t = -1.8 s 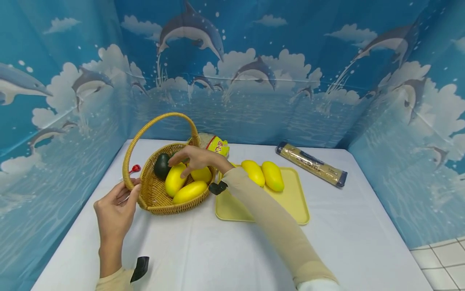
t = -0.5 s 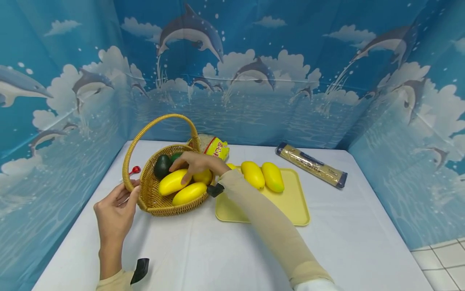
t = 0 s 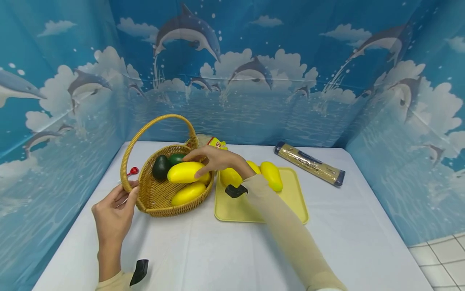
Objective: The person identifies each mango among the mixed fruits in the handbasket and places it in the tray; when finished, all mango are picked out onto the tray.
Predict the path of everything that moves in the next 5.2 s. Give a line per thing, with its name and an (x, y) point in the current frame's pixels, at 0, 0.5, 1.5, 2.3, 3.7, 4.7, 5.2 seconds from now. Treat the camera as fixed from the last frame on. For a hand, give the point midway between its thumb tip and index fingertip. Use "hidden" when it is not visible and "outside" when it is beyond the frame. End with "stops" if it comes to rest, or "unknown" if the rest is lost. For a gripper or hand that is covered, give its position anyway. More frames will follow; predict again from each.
yellow mango: (187, 172) (218, 164) (288, 170) (289, 176) stops
right hand: (196, 168) (227, 160) (295, 164) (293, 170) (291, 157) (222, 162) (201, 165)

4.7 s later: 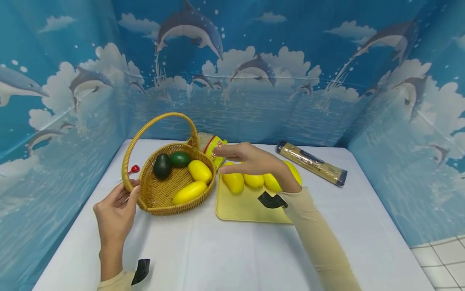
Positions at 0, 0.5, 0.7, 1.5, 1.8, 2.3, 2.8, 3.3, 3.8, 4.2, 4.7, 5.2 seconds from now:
yellow mango: (200, 171) (200, 171) (200, 172) (188, 177) (191, 171) (192, 175) (194, 175) (191, 172) (198, 170) (214, 177) (230, 195) (234, 205)
right hand: (224, 161) (203, 163) (198, 162) (184, 162) (184, 163) (190, 168) (190, 171) (188, 167) (197, 161) (215, 168) (229, 187) (233, 198)

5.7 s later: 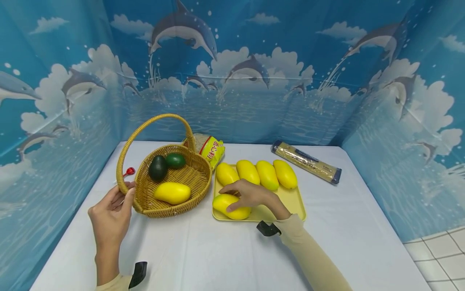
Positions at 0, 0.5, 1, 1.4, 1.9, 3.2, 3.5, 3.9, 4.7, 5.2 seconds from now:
right hand: (230, 201) (232, 202) (234, 201) (234, 199) (229, 191) (184, 182) (177, 174) (170, 173) (171, 188) (175, 189)

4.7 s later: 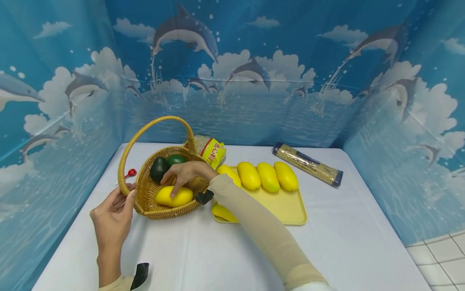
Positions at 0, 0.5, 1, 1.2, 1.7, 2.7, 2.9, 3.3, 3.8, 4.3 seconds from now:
yellow mango: (174, 196) (174, 196) (179, 190) (186, 186) (230, 188) (271, 207) stops
right hand: (172, 190) (176, 191) (181, 184) (188, 181) (233, 182) (277, 201) (278, 201) (279, 201) (282, 199) (284, 188)

